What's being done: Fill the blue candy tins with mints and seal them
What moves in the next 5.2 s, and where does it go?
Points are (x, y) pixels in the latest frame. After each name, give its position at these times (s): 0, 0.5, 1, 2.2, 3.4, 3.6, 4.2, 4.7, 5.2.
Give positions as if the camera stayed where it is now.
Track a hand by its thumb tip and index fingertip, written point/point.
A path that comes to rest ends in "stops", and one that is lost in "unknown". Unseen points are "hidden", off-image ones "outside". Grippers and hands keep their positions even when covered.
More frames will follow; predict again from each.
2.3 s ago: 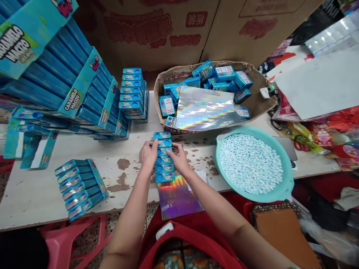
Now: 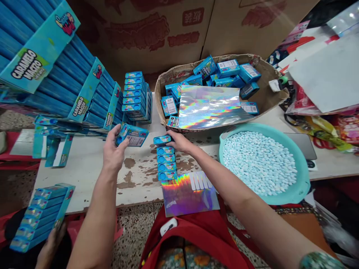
blue candy tin: (133, 135) (164, 134) (166, 137) (165, 144) stops
holographic sticker sheet: (190, 194) (190, 194) (190, 194) (187, 198) (181, 204) (181, 204) (183, 202) stops
left hand: (131, 139)/(121, 125) (161, 137)/(165, 128) (162, 138)/(159, 128) (179, 183)/(182, 179) (158, 181)/(158, 177) (157, 177)/(158, 173) (168, 191)/(164, 185) (174, 187)/(170, 184) (172, 184)/(173, 185)
right hand: (167, 144)/(163, 137) (176, 144)/(175, 136) (171, 140)/(173, 135) (187, 192)/(185, 180) (168, 176)/(170, 178) (168, 175)/(171, 176) (180, 188)/(182, 182) (180, 192)/(182, 177) (183, 196)/(183, 190)

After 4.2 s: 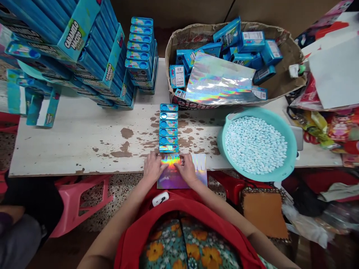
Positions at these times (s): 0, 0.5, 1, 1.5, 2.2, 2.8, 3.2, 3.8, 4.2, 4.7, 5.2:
left hand: (165, 163)/(160, 157) (171, 160)/(167, 157) (169, 158)/(169, 158) (176, 167)/(173, 156) (159, 140)/(158, 138) (157, 152)/(153, 147) (167, 159)/(165, 158) (163, 159)/(163, 155) (163, 141)/(164, 141) (158, 127)/(158, 127) (158, 153)/(155, 151)
right hand: (177, 161)/(179, 156) (176, 165)/(180, 152) (178, 169)/(179, 163) (184, 163)/(189, 165) (171, 138)/(176, 137) (182, 150)/(185, 141) (172, 166)/(174, 153) (185, 162)/(187, 165) (171, 140)/(173, 142) (170, 130)/(176, 131) (187, 145)/(187, 145)

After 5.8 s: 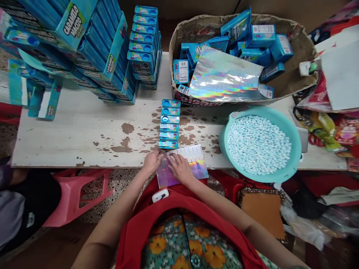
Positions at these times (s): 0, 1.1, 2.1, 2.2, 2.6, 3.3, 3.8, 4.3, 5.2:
holographic sticker sheet: (181, 166) (174, 167) (179, 166) (179, 165) (177, 165) (170, 165) (170, 165) (170, 165) (174, 167)
left hand: (162, 155)/(162, 155) (160, 117)/(161, 114) (157, 158)/(155, 155) (156, 157)/(157, 156) (156, 155)/(156, 153) (163, 130)/(164, 129) (161, 111)/(161, 108) (155, 137)/(156, 135) (151, 153)/(154, 151)
right hand: (170, 166)/(168, 158) (172, 116)/(173, 119) (165, 162)/(167, 152) (163, 163)/(165, 152) (166, 167)/(165, 166) (174, 125)/(175, 126) (173, 110)/(174, 111) (178, 109)/(181, 108) (162, 169)/(162, 167)

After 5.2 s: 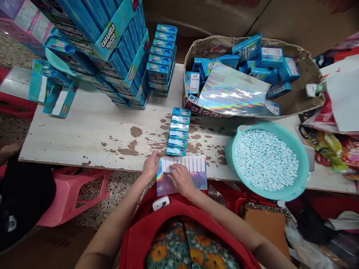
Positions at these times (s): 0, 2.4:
tray of blue candy tins: (179, 132) (96, 134)
left hand: (159, 158)/(161, 156) (90, 131)/(86, 128)

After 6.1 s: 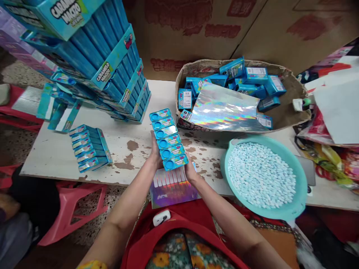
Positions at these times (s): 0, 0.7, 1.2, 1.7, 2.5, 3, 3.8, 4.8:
holographic sticker sheet: (174, 188) (174, 188) (176, 188) (174, 190) (163, 199) (163, 199) (174, 188) (172, 215)
small holographic sticker: hidden hidden hidden hidden (168, 173) (171, 163) (174, 162) (174, 162)
left hand: (159, 132)/(174, 135) (151, 175)/(153, 175) (152, 176)/(152, 170) (151, 174)/(151, 168) (165, 181)/(168, 175) (164, 165)/(163, 163) (154, 180)/(150, 182) (148, 202)/(140, 188)
right hand: (188, 150)/(177, 147) (160, 183)/(159, 175) (155, 183)/(152, 173) (155, 186)/(151, 180) (174, 177)/(176, 175) (178, 161)/(188, 158) (195, 181)/(203, 176) (194, 219)/(190, 207)

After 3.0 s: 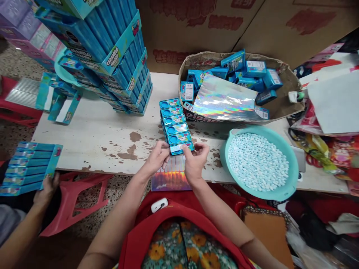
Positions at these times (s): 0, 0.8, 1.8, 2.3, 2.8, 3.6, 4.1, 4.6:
holographic sticker sheet: (172, 176) (178, 175) (178, 196) (221, 235) (188, 203) (181, 175) (180, 173) (184, 194)
left hand: (171, 151)/(169, 149) (158, 168)/(155, 171) (155, 185)/(146, 173) (211, 217)/(209, 214) (166, 189)/(162, 191) (190, 163)/(187, 166) (188, 160)/(189, 159) (195, 166)/(196, 170)
right hand: (185, 146)/(193, 143) (197, 169)/(205, 166) (199, 199)/(194, 191) (229, 232)/(228, 212) (214, 188)/(211, 188) (197, 166)/(196, 158) (214, 174)/(212, 174) (206, 165)/(206, 165)

